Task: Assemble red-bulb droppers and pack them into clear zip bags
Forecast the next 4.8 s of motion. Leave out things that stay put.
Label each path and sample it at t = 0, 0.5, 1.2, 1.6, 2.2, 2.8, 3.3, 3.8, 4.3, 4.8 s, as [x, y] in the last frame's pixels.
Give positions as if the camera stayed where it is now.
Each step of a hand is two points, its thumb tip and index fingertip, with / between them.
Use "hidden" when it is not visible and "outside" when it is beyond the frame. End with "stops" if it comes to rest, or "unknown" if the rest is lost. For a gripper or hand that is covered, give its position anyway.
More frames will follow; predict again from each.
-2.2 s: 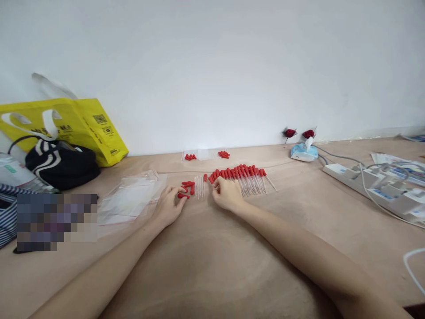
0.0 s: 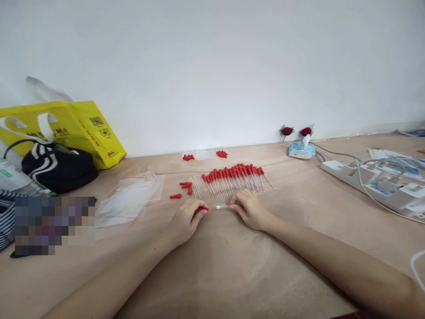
red rubber bulb: [202, 209] [204, 209] [205, 217] [207, 221] [206, 213] [205, 179] [206, 177] hidden hidden hidden
clear dropper tube: [222, 207] [219, 208] [218, 216] [220, 219] [218, 216] [209, 186] hidden hidden hidden hidden
clear dropper tube: hidden hidden hidden hidden hidden [198, 187] [198, 187] [199, 191] [210, 201] [212, 202]
red rubber bulb: [190, 191] [190, 191] [190, 191] [190, 191] [190, 191] [190, 191] [190, 191] [190, 191] [200, 195] [192, 196]
left hand: [205, 210]/[207, 212] [208, 211]/[211, 210] [212, 219]/[213, 220] [213, 221]/[215, 224] [209, 214]/[210, 209] [180, 197]/[182, 194] [179, 187]/[180, 186] [194, 170]/[195, 174] [199, 175]/[200, 179] [187, 186]/[187, 189]
right hand: [232, 206]/[233, 208] [229, 210]/[223, 209] [232, 216]/[222, 218] [225, 218]/[221, 222] [225, 218]/[222, 223] [211, 184]/[211, 182] [203, 192]/[205, 195] [202, 195]/[205, 197] [215, 208]/[219, 211] [221, 208]/[226, 215]

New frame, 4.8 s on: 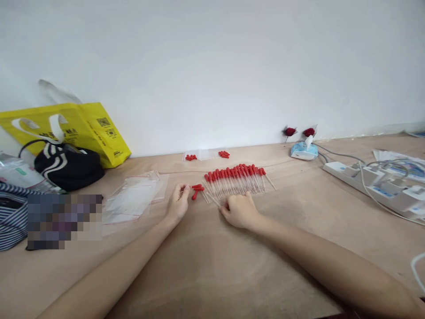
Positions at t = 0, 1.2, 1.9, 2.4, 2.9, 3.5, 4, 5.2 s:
red rubber bulb: [183, 188] [206, 214] [207, 208] [206, 214] [207, 218] [210, 202] [231, 172] hidden
clear dropper tube: [214, 201] [224, 214] [218, 210] [219, 213] [218, 217] [222, 205] [235, 179] hidden
left hand: [189, 185]/[190, 189] [210, 214]/[213, 215] [209, 210]/[212, 210] [210, 215]/[213, 216] [213, 219]/[216, 220] [206, 207]/[208, 199] [197, 201]/[194, 197] [191, 195]/[195, 195]
right hand: [222, 208]/[228, 214] [231, 213]/[234, 217] [224, 216]/[224, 217] [228, 214]/[224, 218] [223, 216]/[219, 219] [229, 209]/[227, 209] [236, 178]/[236, 178] [215, 193]/[219, 201]

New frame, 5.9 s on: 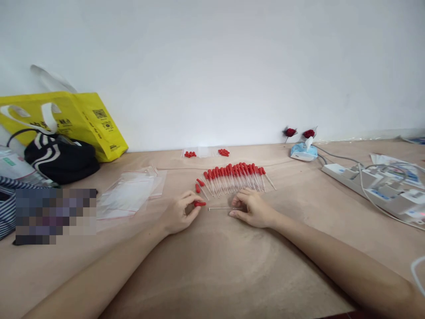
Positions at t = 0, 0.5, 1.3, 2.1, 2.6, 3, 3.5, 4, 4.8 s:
red rubber bulb: [199, 203] [203, 208] [206, 205] [206, 208] [210, 215] [212, 215] [208, 208] [217, 167] hidden
clear dropper tube: [220, 208] [222, 206] [224, 203] [218, 209] [220, 215] [219, 215] [216, 211] [219, 176] hidden
left hand: [199, 205]/[204, 203] [203, 205]/[204, 204] [207, 208]/[209, 207] [210, 209]/[212, 213] [213, 218]/[215, 219] [213, 217]/[216, 220] [207, 208]/[212, 209] [204, 196]/[194, 187] [197, 184]/[195, 182]
right hand: [231, 215]/[234, 208] [231, 206]/[234, 207] [231, 205]/[231, 207] [229, 212]/[223, 213] [229, 215]/[223, 218] [225, 215]/[221, 219] [223, 217]/[221, 218] [220, 178]/[220, 177] [211, 181]/[212, 182]

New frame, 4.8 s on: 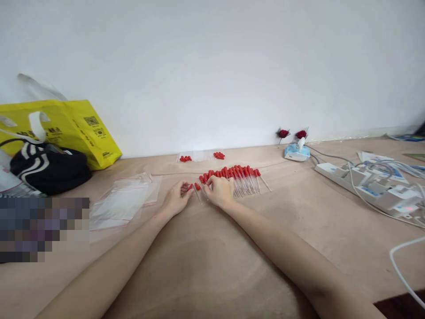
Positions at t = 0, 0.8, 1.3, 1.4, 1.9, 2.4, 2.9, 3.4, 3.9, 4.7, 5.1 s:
red rubber bulb: [189, 187] [191, 187] [190, 187] [190, 187] [199, 212] [199, 212] [204, 209] [202, 211] [202, 218] [203, 210] [201, 181]
clear dropper tube: [203, 191] [200, 191] [206, 200] [209, 206] [213, 215] [222, 209] [216, 211] [214, 213] [214, 217] [215, 216] [203, 190]
left hand: [193, 189]/[191, 187] [198, 187]/[199, 185] [199, 187]/[196, 187] [197, 186]/[196, 187] [194, 214]/[197, 212] [201, 214]/[205, 214] [203, 212]/[209, 211] [205, 213]/[207, 214] [208, 219]/[208, 222] [204, 212]/[208, 204] [191, 187]/[187, 187]
right hand: [207, 185]/[208, 186] [201, 193]/[206, 196] [211, 209]/[216, 214] [217, 213]/[221, 217] [221, 224]/[225, 214] [230, 209]/[231, 212] [225, 214]/[220, 216] [222, 219]/[217, 219] [223, 220]/[217, 222] [225, 223]/[221, 227] [203, 192]/[203, 190]

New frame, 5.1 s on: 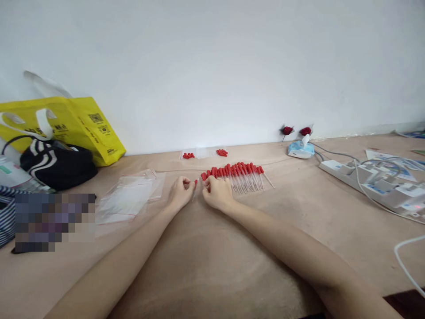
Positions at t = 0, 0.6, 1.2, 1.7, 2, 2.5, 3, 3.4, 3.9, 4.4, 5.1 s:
red rubber bulb: [195, 183] [193, 180] [184, 181] [198, 210] [199, 202] [205, 203] [204, 210] [207, 215] [207, 216] [205, 195] [194, 181]
clear dropper tube: [195, 192] [197, 192] [199, 209] [226, 206] [223, 206] [217, 204] [217, 210] [218, 215] [217, 216] [215, 202] [198, 198]
left hand: [194, 183]/[190, 184] [190, 183]/[188, 180] [182, 185]/[184, 181] [198, 211]/[203, 205] [200, 205]/[203, 204] [207, 207]/[211, 206] [208, 211]/[210, 213] [211, 217]/[212, 220] [213, 218]/[213, 221] [207, 200]/[196, 195] [202, 186]/[192, 182]
right hand: [207, 189]/[206, 186] [199, 185]/[202, 188] [212, 209]/[216, 210] [232, 211]/[236, 209] [230, 206]/[234, 209] [226, 207]/[219, 207] [226, 214]/[219, 214] [226, 216]/[222, 218] [222, 217]/[220, 221] [220, 207]/[216, 208] [214, 215]/[210, 209]

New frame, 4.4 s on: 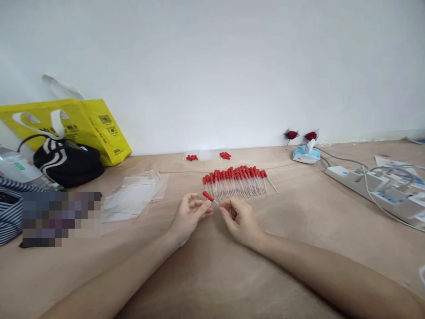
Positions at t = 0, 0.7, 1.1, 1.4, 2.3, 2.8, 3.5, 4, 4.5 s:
red rubber bulb: [208, 197] [197, 183] [202, 178] stops
clear dropper tube: [217, 205] [200, 200] [205, 190] stops
clear zip bag: [129, 199] [129, 199] [129, 199] [129, 199] [119, 202] [114, 205] [222, 218] [251, 229] [247, 224]
left hand: [209, 202]/[198, 197] [204, 188]/[195, 184] [206, 182]/[201, 179] [199, 188]/[198, 185] [150, 199]/[139, 204] [140, 203]/[139, 207] [206, 206]/[201, 208] [220, 237]/[207, 246] [225, 239]/[236, 236]
right hand: [222, 210]/[218, 211] [216, 218]/[212, 212] [232, 203]/[230, 205] [233, 209]/[230, 210] [242, 226]/[231, 210] [241, 227]/[231, 210] [233, 209]/[228, 194] [243, 212]/[233, 209] [247, 259]/[227, 208]

